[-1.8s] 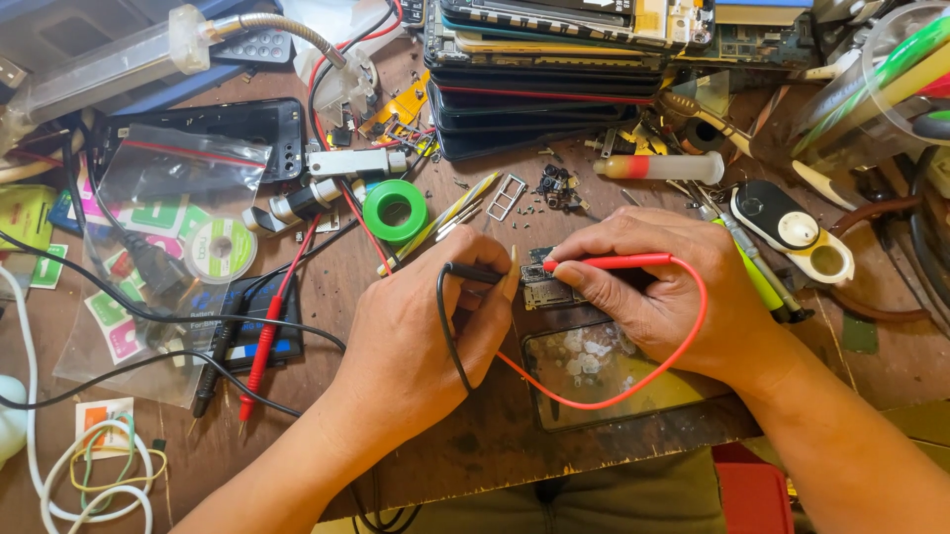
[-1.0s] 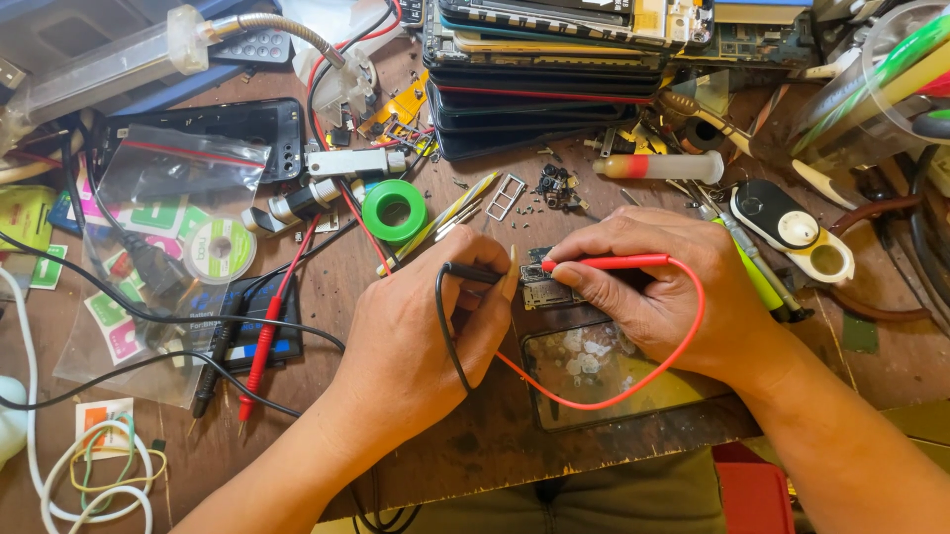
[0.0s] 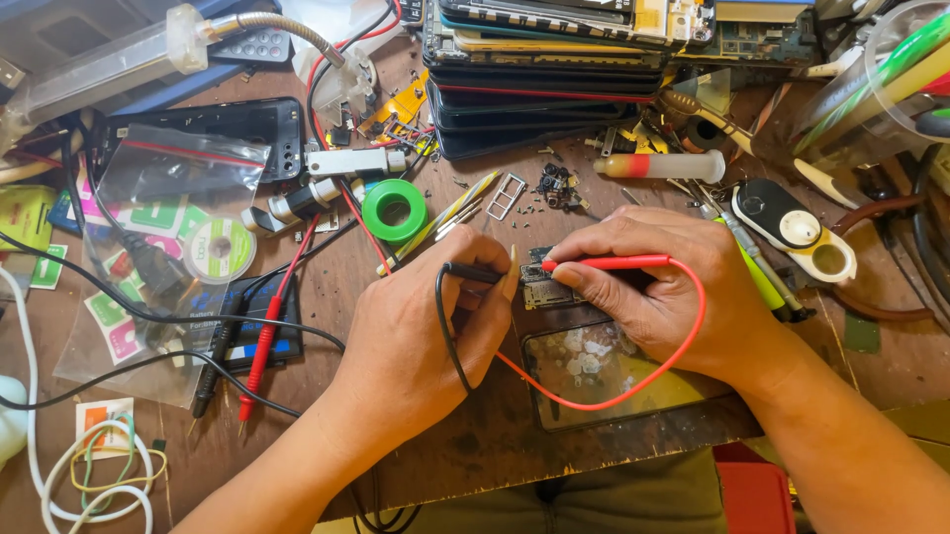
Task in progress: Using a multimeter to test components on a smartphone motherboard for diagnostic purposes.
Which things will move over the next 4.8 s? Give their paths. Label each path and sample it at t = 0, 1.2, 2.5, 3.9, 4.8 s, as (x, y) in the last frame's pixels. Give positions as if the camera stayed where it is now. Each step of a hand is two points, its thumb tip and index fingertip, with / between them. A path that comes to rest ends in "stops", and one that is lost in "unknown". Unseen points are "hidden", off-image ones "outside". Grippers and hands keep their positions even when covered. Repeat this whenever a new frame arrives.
right hand: (558, 271)/(553, 264) (559, 270)/(553, 263) (575, 261)/(565, 266) (562, 274)/(559, 270) (560, 270)/(562, 273)

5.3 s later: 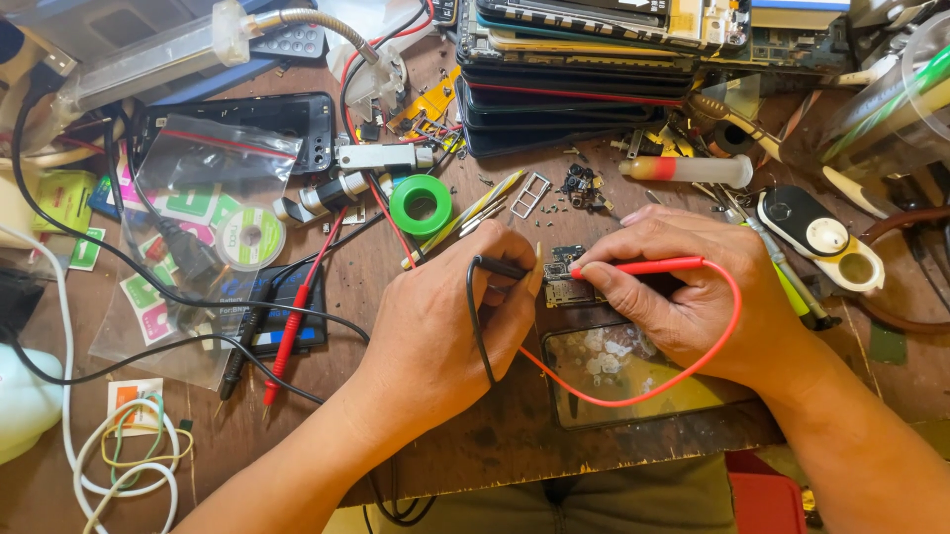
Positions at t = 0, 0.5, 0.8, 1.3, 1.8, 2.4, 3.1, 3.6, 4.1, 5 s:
black multimeter probe: (502, 267) (502, 266) (501, 267) (501, 267) (500, 267) (493, 260) (482, 252) (485, 264) (498, 284) (495, 283)
red multimeter probe: (637, 267) (637, 267) (636, 267) (653, 267) (728, 278) (669, 331) (740, 315) (711, 311) (697, 325) (666, 245)
left hand: (520, 287)/(524, 279) (519, 287)/(526, 278) (520, 287)/(524, 279) (525, 283)/(526, 278) (523, 287)/(526, 284) (521, 278)/(518, 279) (518, 261)/(502, 266) (521, 274)/(511, 275) (538, 291)/(512, 297) (524, 293)/(519, 296)
right hand: (587, 271)/(585, 267) (586, 273)/(584, 269) (586, 272)/(586, 269) (609, 268)/(591, 261) (685, 265)/(672, 237) (631, 314)/(622, 294) (698, 289)/(690, 274) (670, 293)/(660, 275) (643, 306)/(639, 286) (609, 255)/(593, 237)

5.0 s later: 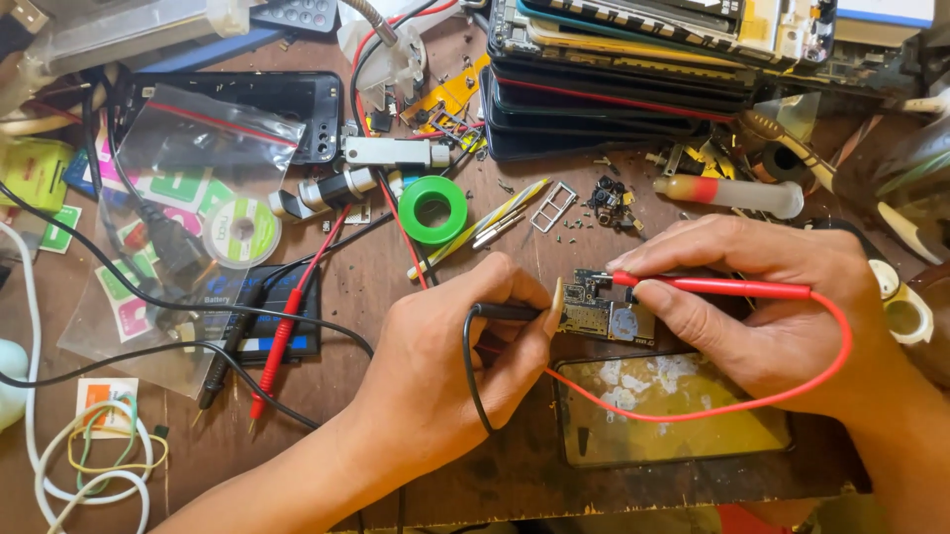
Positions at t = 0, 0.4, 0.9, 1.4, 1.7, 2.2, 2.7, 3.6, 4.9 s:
red multimeter probe: (707, 286) (698, 287) (697, 286) (691, 284) stops

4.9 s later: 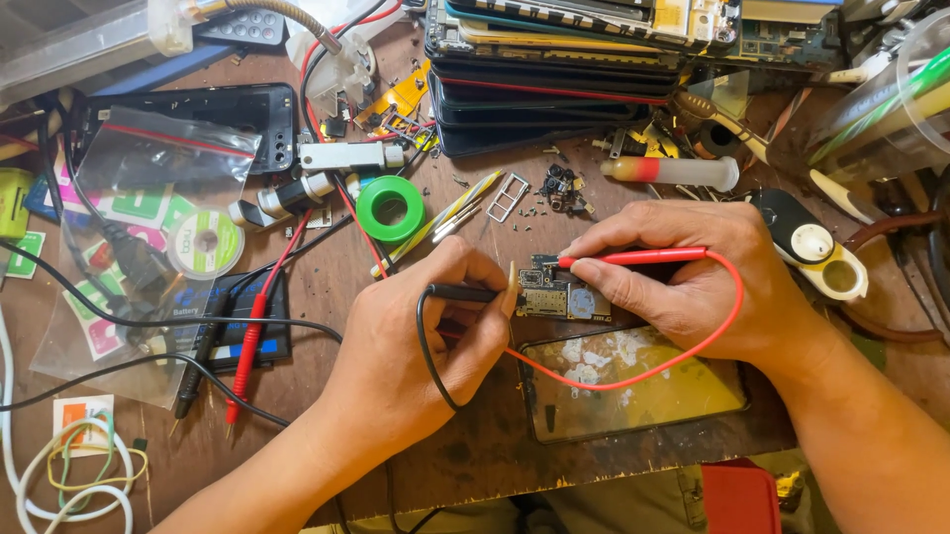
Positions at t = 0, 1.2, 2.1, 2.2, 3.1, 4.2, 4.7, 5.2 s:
red multimeter probe: (631, 258) (632, 259) (632, 258) (636, 263) (643, 299) stops
right hand: (578, 267)/(570, 259) (577, 269)/(572, 260) (577, 269)/(573, 260) (581, 270)/(576, 261) (586, 303)/(576, 290) stops

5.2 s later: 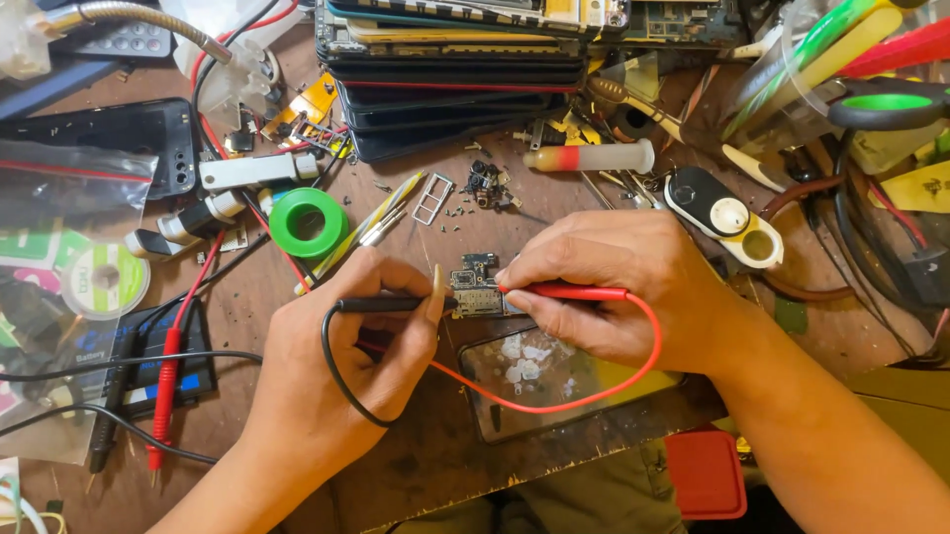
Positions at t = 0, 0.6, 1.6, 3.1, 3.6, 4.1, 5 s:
left hand: (434, 303)/(423, 312) (431, 310)/(429, 314) (424, 323)/(429, 318) (421, 319)/(431, 317) (426, 315)/(429, 317) stops

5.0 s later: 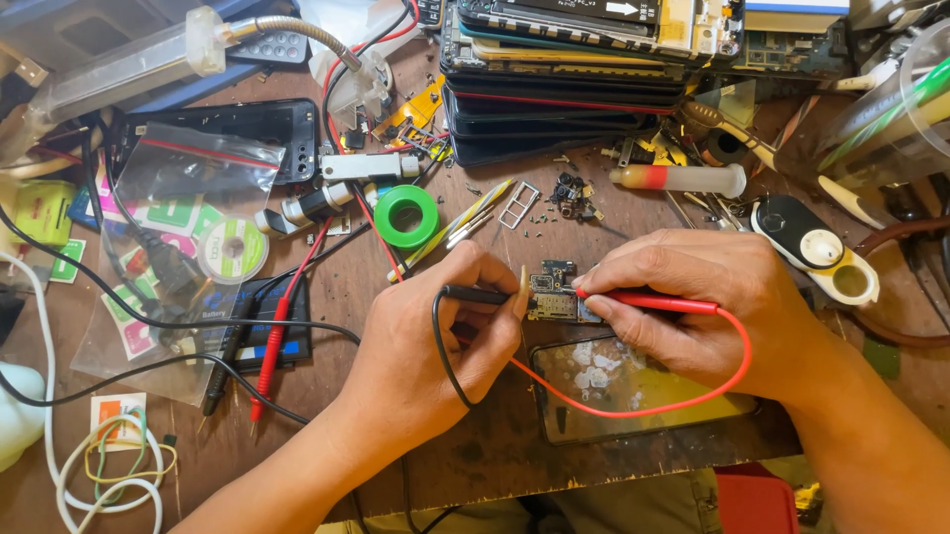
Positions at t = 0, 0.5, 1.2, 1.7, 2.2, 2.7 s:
black multimeter probe: (478, 294) (482, 295) (466, 303) (457, 346) (404, 383) (404, 383)
red multimeter probe: (644, 301) (646, 301) (709, 316) (728, 319) (708, 301) (688, 307)
left hand: (509, 312)/(513, 311) (512, 310)/(513, 313) (500, 289)/(483, 298) (445, 302)/(494, 292) (309, 341)/(462, 277) (286, 278)/(419, 231)
right hand: (591, 304)/(581, 291) (592, 305)/(585, 292) (650, 318)/(644, 289) (744, 312)/(685, 299) (770, 320)/(676, 288) (755, 306)/(687, 296)

